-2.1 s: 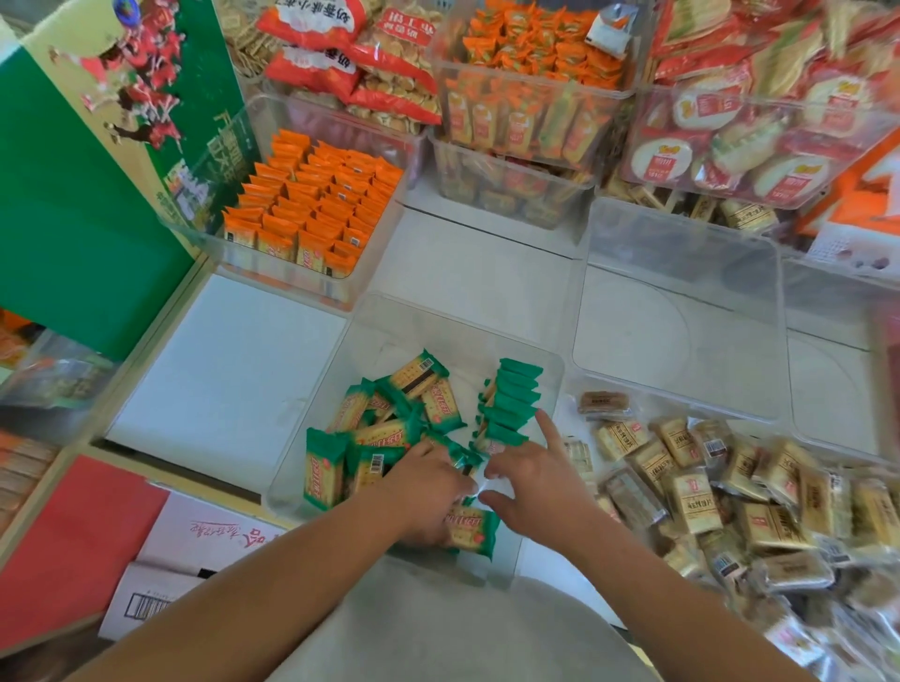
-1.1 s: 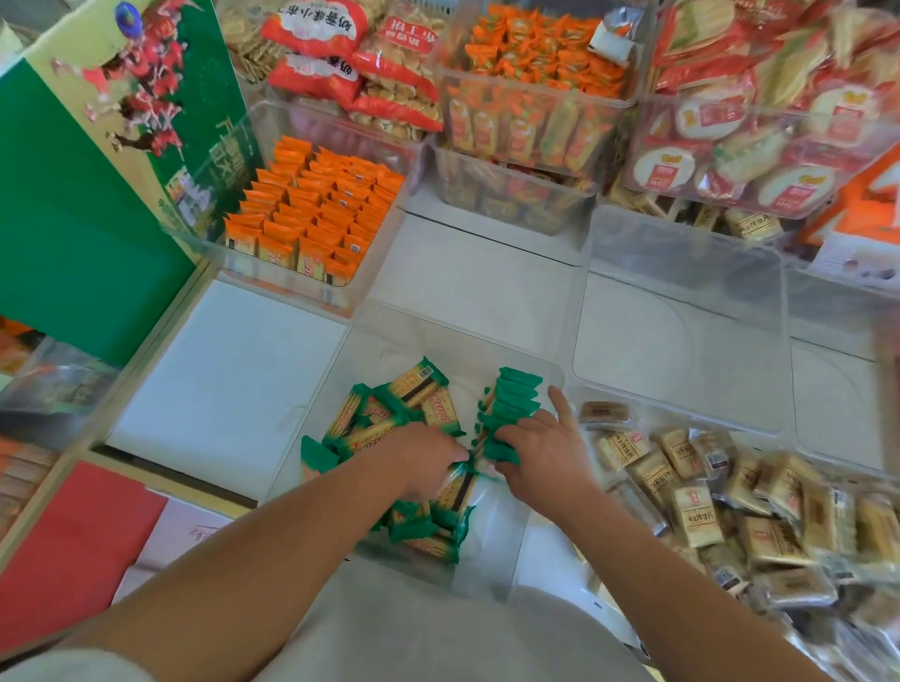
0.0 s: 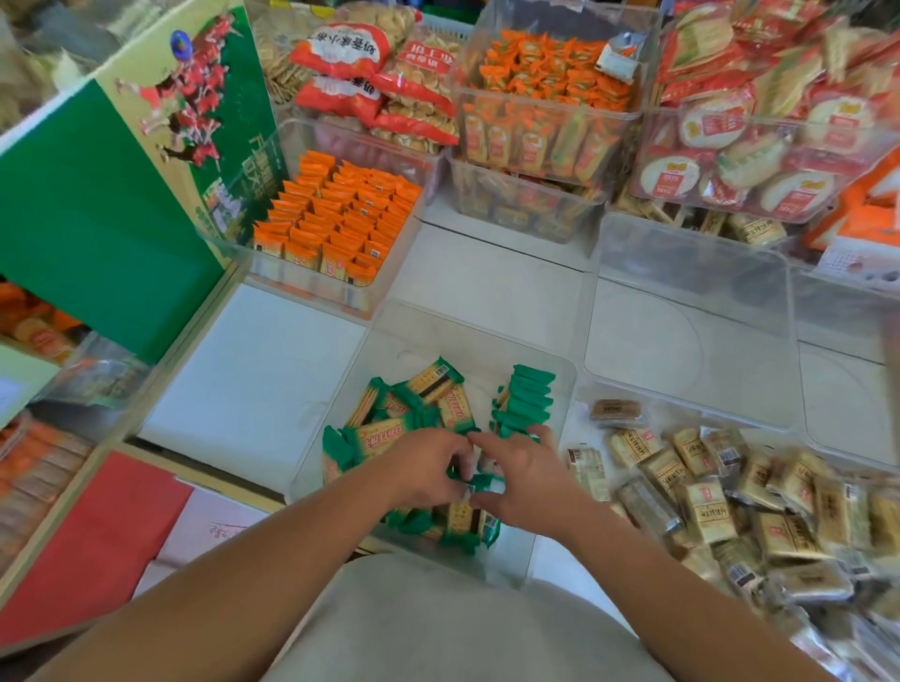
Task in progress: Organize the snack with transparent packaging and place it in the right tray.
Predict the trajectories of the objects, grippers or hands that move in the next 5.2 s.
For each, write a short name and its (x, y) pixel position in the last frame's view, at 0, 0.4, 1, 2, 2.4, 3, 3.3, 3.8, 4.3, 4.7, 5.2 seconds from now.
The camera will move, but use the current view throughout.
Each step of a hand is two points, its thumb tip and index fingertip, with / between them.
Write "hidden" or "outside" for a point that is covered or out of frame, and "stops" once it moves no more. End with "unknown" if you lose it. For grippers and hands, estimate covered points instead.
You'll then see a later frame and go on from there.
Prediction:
green-ended cracker packet: (484, 478) (498, 466) (503, 467) (502, 475) hidden hidden hidden hidden hidden hidden hidden
green-ended cracker packet: (458, 518) (467, 502) (471, 486) (480, 523) (483, 490) (511, 472) (515, 474) (504, 483) (490, 507) hidden hidden
green-ended cracker packet: hidden hidden hidden hidden hidden (479, 512) (478, 510) (476, 519) (479, 552) (486, 535) (479, 540)
left hand: (469, 493)/(471, 479) (438, 516)/(457, 479) (466, 483)/(464, 450) (468, 520)/(473, 482) (477, 517)/(480, 467) (468, 506)/(468, 482) (477, 524)/(462, 489) (462, 549)/(447, 517) (460, 569)/(458, 540) (475, 564)/(475, 552) (472, 566)/(466, 530)
right hand: (472, 494)/(466, 443) (506, 479)/(507, 456) (499, 492)/(509, 473) (503, 486)/(504, 471) (478, 508)/(467, 469) (512, 486)/(518, 438) (518, 484)/(520, 441) (513, 499)/(510, 452) (494, 522)/(502, 481) (489, 549)/(490, 522) (492, 546)/(486, 542)

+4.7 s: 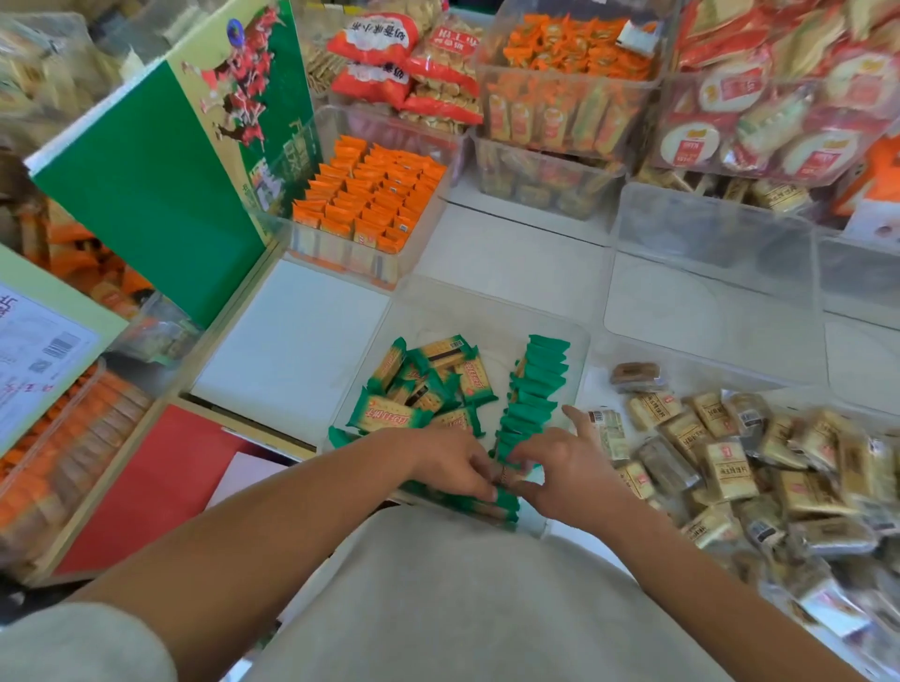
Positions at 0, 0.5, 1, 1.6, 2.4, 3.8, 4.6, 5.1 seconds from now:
green-ended cracker packet: (474, 378) (474, 378) (474, 378) (478, 387) (484, 404) (508, 407) hidden hidden
green-ended cracker packet: hidden hidden hidden hidden hidden (459, 374) (473, 337) (535, 335)
green-ended cracker packet: hidden hidden hidden hidden hidden hidden (466, 365) (481, 375)
left hand: (497, 495)/(497, 491) (494, 504)/(488, 474) (479, 457)/(495, 451) (465, 368)/(474, 357) (485, 359)/(474, 355) (448, 366)/(458, 352) (447, 337)/(452, 324) (478, 389)/(475, 346)
right hand: (510, 488)/(511, 465) (513, 487)/(507, 485) (500, 515)/(503, 488) (494, 431)/(509, 413) (515, 370)/(520, 360) (492, 362)/(508, 353) (481, 344)/(483, 318) (553, 326)/(565, 308)

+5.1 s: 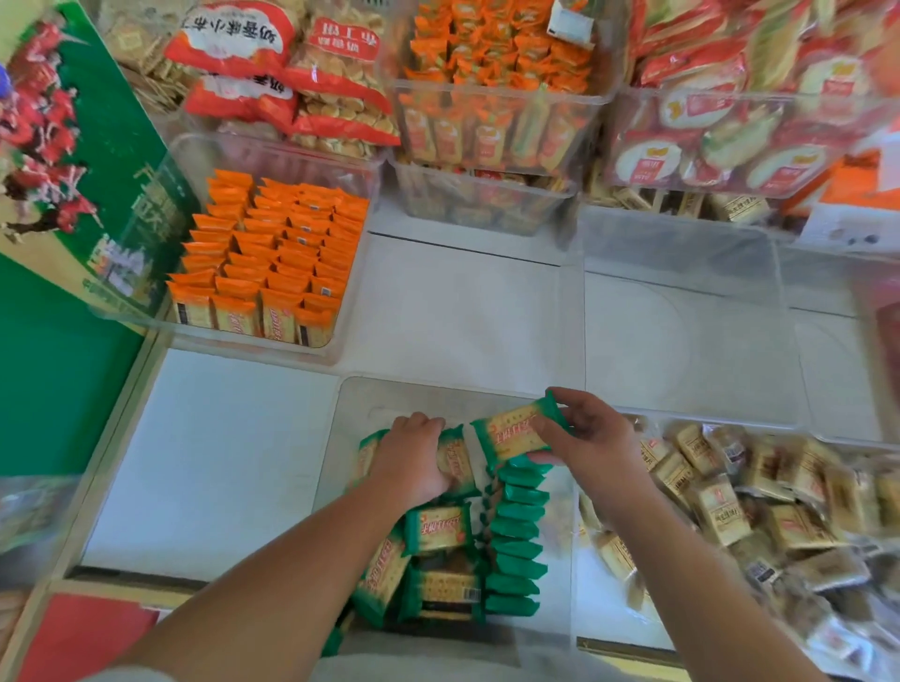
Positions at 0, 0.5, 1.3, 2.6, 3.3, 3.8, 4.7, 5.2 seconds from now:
green-ended cracker packet: (517, 432) (525, 427) (481, 436) (469, 418) (473, 410) stops
green-ended cracker packet: (456, 461) (443, 450) (446, 450) (472, 436) (472, 446) (478, 427) stops
green-ended cracker packet: hidden hidden hidden (415, 464) (408, 460) (478, 461) (475, 472) (472, 481)
left hand: (456, 482)/(441, 422) (432, 454)/(434, 422) (452, 469)/(437, 461) (414, 466)/(417, 423) (417, 488)/(401, 429) (436, 487)/(400, 430) (429, 474)/(430, 438) (423, 474)/(414, 460)
right hand: (538, 424)/(547, 394) (546, 423)/(550, 394) (476, 433)/(484, 406) (483, 446)/(483, 413) (472, 453)/(482, 431) (493, 464)/(487, 431) (476, 499)/(479, 476) (480, 488)/(481, 464)

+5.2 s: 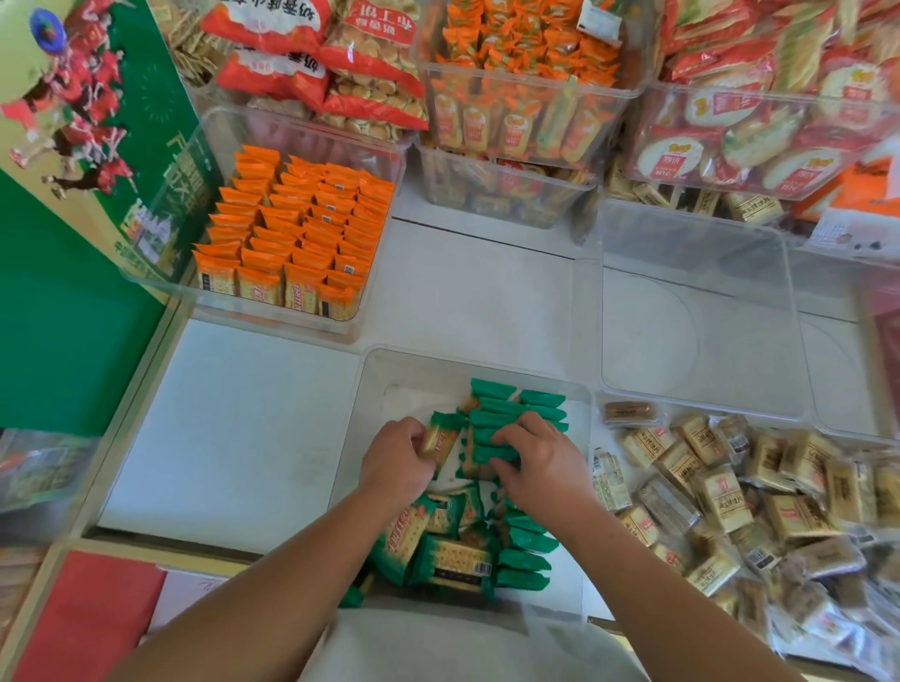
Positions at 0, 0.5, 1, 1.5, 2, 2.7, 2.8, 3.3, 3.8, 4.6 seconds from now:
green-ended cracker packet: (440, 442) (444, 426) (430, 406) (427, 427) (427, 427) (427, 427) (427, 427) (447, 416) (447, 387) (436, 396)
green-ended cracker packet: (402, 536) (402, 536) (405, 528) (409, 534) (422, 504) (430, 487) (460, 472) (500, 430) (484, 414) (441, 406)
left hand: (438, 452)/(429, 438) (419, 432)/(431, 420) (411, 500)/(416, 458) (407, 506)/(410, 464) (431, 508)/(414, 507) (407, 475)/(417, 460) (416, 461)/(422, 441) (447, 442)/(442, 427) (429, 392)/(432, 382) (411, 503)/(419, 476)
right hand: (495, 466)/(497, 443) (459, 417)/(458, 415) (462, 406)/(460, 408) (440, 491)/(440, 472) (447, 493)/(443, 472) (433, 509)/(422, 456) (452, 492)/(446, 440) (521, 440)/(528, 380) (504, 413)/(504, 373) (452, 416)/(465, 404)

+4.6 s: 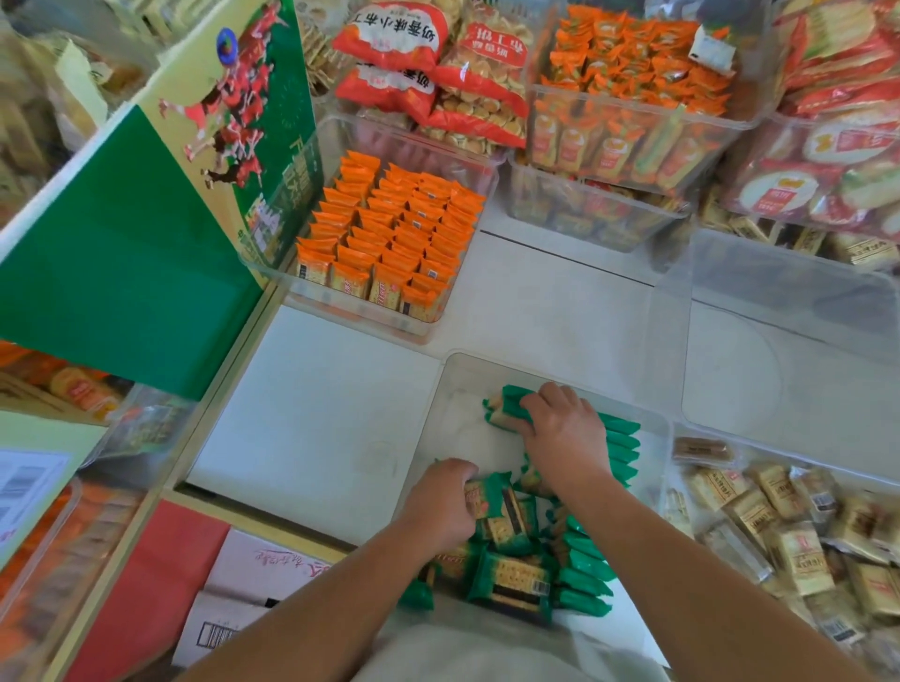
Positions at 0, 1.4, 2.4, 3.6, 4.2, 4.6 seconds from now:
green-ended cracker packet: (478, 498) (501, 490) (508, 449) (514, 460) (514, 460) hidden
green-ended cracker packet: (508, 519) (508, 519) (508, 519) (541, 511) (593, 530) (566, 498)
green-ended cracker packet: (515, 584) (515, 584) (515, 584) (515, 584) (513, 566) (510, 559)
left hand: (471, 507)/(479, 482) (513, 495)/(494, 481) (476, 503)/(472, 478) (521, 567)/(517, 509) (505, 539)/(506, 517) (535, 601)/(529, 503)
right hand: (520, 428)/(535, 418) (529, 422)/(534, 416) (521, 447)/(509, 433) (551, 517)/(563, 488) (614, 528)/(625, 513) (576, 493)/(584, 469)

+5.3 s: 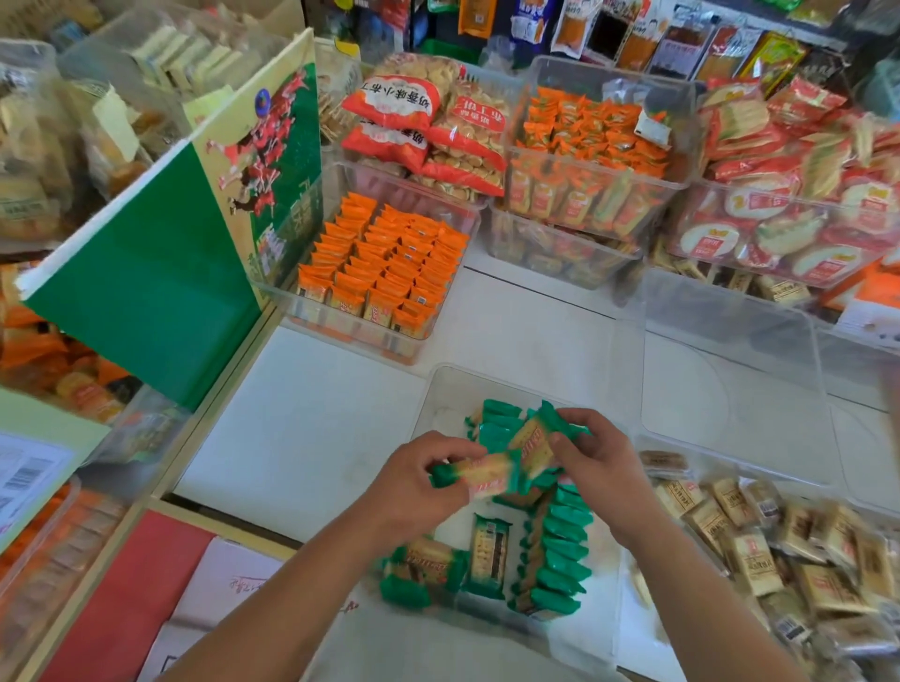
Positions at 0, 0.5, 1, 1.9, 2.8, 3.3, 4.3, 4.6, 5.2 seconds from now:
green-ended cracker packet: (539, 442) (471, 406) (443, 414) (456, 398) stops
green-ended cracker packet: (478, 475) (460, 442) (446, 422) (453, 418) stops
green-ended cracker packet: (426, 501) (426, 501) (426, 501) (424, 512) (515, 467) (499, 493) (497, 482) (493, 455) (460, 434)
green-ended cracker packet: (430, 564) (430, 564) (430, 564) (430, 564) (476, 490) (458, 484) (467, 489) (447, 471) (442, 469)
left hand: (468, 486)/(482, 446) (455, 429)/(447, 376) (405, 466)/(397, 451) (389, 520)/(386, 500) (474, 501)/(456, 464) (453, 479)/(458, 452) (456, 474)/(463, 435) (444, 478)/(456, 453) (410, 451)/(412, 427)
right hand: (552, 434)/(549, 414) (458, 427)/(466, 404) (445, 429)/(457, 405) (410, 557)/(423, 467) (482, 487)/(501, 463) (512, 471)/(492, 468) (490, 461)/(481, 437) (496, 473)/(501, 427) (438, 459)/(440, 414)

